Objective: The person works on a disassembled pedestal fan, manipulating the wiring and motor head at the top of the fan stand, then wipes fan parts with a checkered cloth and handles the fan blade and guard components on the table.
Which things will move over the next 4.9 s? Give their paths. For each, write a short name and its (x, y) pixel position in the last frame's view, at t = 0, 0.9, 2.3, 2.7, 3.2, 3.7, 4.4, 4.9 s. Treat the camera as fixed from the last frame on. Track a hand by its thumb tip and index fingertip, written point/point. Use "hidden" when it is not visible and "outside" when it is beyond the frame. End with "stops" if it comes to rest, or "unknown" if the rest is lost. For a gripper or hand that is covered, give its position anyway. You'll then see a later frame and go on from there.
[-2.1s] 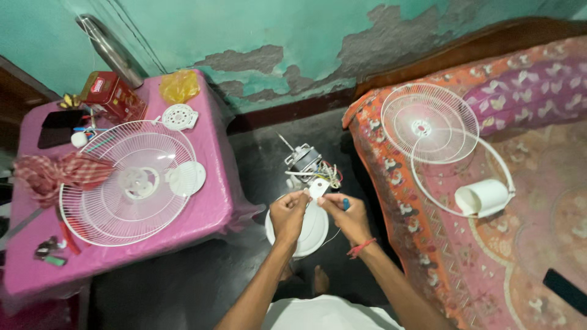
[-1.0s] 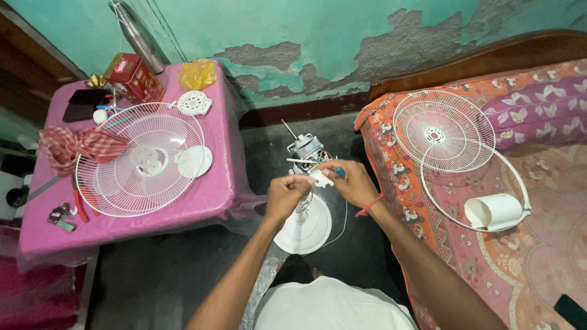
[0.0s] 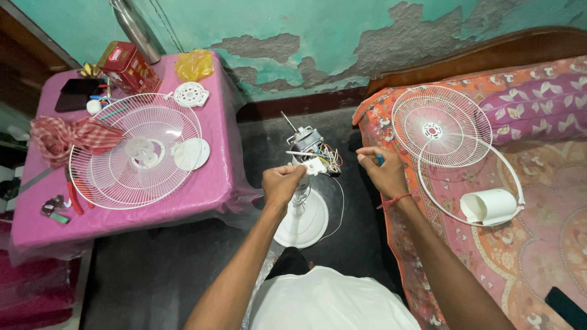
small white plastic gearbox cover: (314, 166) (315, 169) (317, 164) (319, 163) (320, 163) (318, 163) (318, 163) (324, 159)
blue-handled screwdriver: (379, 159) hidden (337, 159) (341, 160) (366, 174) (366, 178) (354, 165) (364, 162)
left hand: (303, 168)/(302, 172) (305, 166)/(303, 171) (308, 164)/(309, 168) (311, 166)/(312, 169) (311, 165)/(312, 168) (322, 172)/(311, 158) (323, 172)/(314, 157) (328, 168)/(317, 153)
right hand: (361, 157)/(360, 152) (321, 165)/(328, 153) (325, 158)/(327, 149) (330, 163)/(329, 151) (350, 170)/(350, 165) (351, 175)/(350, 170) (331, 178)/(338, 150) (338, 172)/(341, 152)

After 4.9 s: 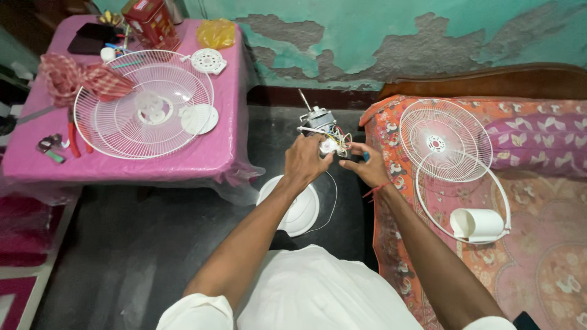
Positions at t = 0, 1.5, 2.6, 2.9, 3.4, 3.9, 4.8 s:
blue-handled screwdriver: (366, 157) (361, 155) (361, 155) (363, 157) (363, 158) (361, 159) (426, 155)
left hand: (331, 155)/(323, 140) (329, 157)/(322, 141) (329, 156)/(323, 141) (328, 157)/(324, 142) (318, 163)/(317, 143) (320, 162)/(319, 142) (297, 157)/(293, 133)
right hand: (339, 162)/(345, 144) (340, 157)/(344, 144) (341, 151)/(349, 141) (341, 153)/(349, 143) (341, 153)/(349, 142) (339, 160)/(349, 142) (437, 132)/(426, 151)

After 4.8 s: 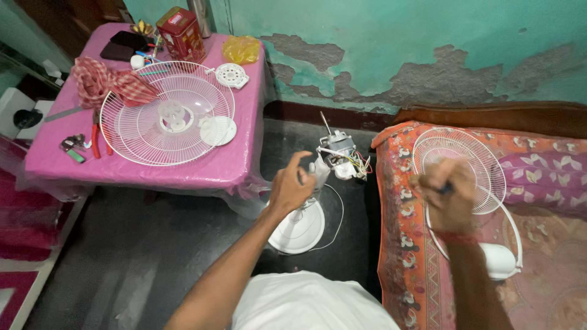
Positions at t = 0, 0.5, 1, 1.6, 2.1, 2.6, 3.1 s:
blue-handled screwdriver: (445, 188) hidden hidden (298, 148) (326, 181) (319, 202) (301, 198)
left hand: (311, 176)/(309, 152) (207, 176)/(197, 157) (125, 182)/(114, 167) (115, 155)/(112, 147) (132, 141)/(131, 136) (136, 141)/(132, 140) (138, 140)/(135, 136)

